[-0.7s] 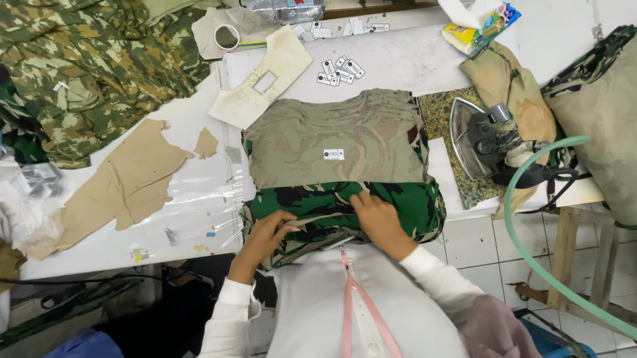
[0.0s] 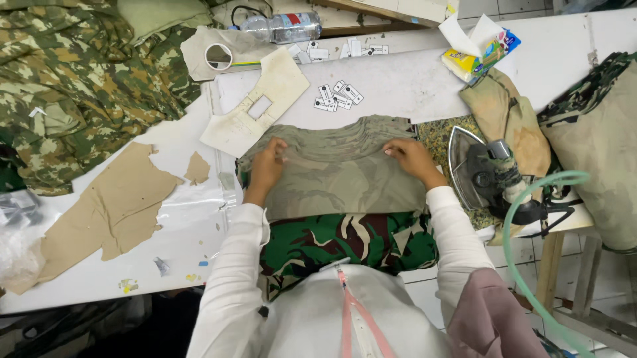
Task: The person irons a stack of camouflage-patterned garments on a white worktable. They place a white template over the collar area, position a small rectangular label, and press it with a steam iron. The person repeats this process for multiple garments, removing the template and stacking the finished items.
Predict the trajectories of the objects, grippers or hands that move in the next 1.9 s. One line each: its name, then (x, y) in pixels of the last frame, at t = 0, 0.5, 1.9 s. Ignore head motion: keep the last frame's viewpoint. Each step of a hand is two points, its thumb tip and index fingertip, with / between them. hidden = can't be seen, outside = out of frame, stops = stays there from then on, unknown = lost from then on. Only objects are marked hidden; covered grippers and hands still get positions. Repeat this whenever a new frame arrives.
white collar template: (259, 105) (259, 105) (335, 178)
left hand: (284, 159)/(284, 148) (295, 169)/(293, 148) (313, 188)/(309, 166)
right hand: (387, 151)/(384, 149) (365, 174)/(365, 151) (364, 179)/(368, 158)

